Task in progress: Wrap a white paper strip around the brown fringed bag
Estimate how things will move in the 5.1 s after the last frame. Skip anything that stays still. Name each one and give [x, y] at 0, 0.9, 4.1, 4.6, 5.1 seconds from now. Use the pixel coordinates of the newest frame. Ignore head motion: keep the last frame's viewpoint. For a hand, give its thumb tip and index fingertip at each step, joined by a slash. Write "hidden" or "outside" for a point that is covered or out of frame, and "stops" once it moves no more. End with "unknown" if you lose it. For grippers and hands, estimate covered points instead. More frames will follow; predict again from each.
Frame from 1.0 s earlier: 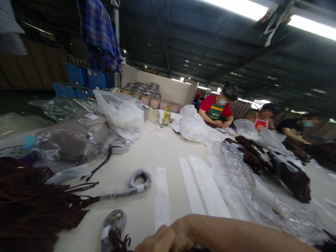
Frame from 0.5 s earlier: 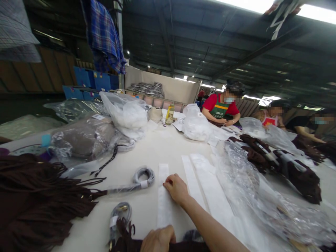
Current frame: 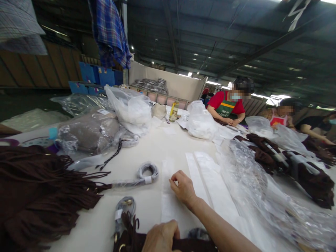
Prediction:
brown fringed bag: [165, 245] outside hidden hidden outside
white paper strip: [169, 193] [175, 202] hidden hidden [152, 244]
left hand: outside/[178, 245] outside unknown
right hand: [173, 180]/[172, 183] outside/[206, 208] unknown

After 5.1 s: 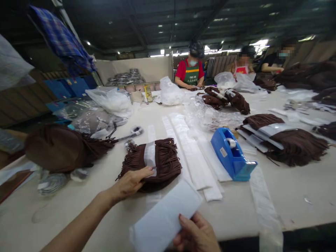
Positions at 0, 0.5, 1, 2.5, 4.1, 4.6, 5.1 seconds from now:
brown fringed bag: [151, 165] [148, 161] [147, 165] [145, 166] hidden [145, 164] [144, 164]
white paper strip: [150, 157] [149, 157] [148, 159] [147, 163] hidden [148, 156] [148, 156]
white rectangular padding sheet: hidden [157, 186] [167, 183] hidden hidden hidden hidden
left hand: [139, 180]/[154, 173] [139, 179]/[155, 172] [139, 187]/[154, 176] [141, 187]/[151, 174] unknown

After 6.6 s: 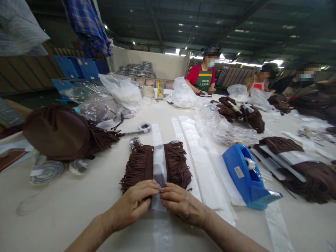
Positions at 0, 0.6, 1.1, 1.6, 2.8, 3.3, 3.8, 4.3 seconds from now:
white paper strip: [160, 170] [160, 172] [160, 174] [160, 178] [159, 177] [159, 177] [159, 175] [160, 171]
left hand: [150, 197]/[161, 195] [162, 200]/[162, 202] [161, 201]/[166, 199] [163, 202]/[164, 200] [162, 201]/[164, 199] [161, 201]/[165, 199] [161, 201]/[165, 199] [156, 197]/[153, 179]
right hand: [166, 208]/[160, 206] [169, 205]/[162, 203] [180, 213]/[168, 208] outside [177, 246]/[163, 237] [165, 250]/[158, 249] [166, 232]/[160, 234] [161, 171]/[162, 177]

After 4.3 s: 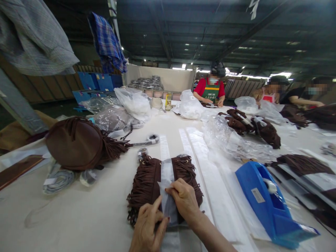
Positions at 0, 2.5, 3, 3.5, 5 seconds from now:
white paper strip: [168, 188] hidden hidden [168, 179] [167, 178]
piece of clear tape: hidden [299, 215] [306, 239] hidden [168, 176]
right hand: [168, 188]/[169, 194] [298, 208]/[293, 214] [312, 248]/outside [231, 218]/[238, 233] [168, 177]/[170, 169]

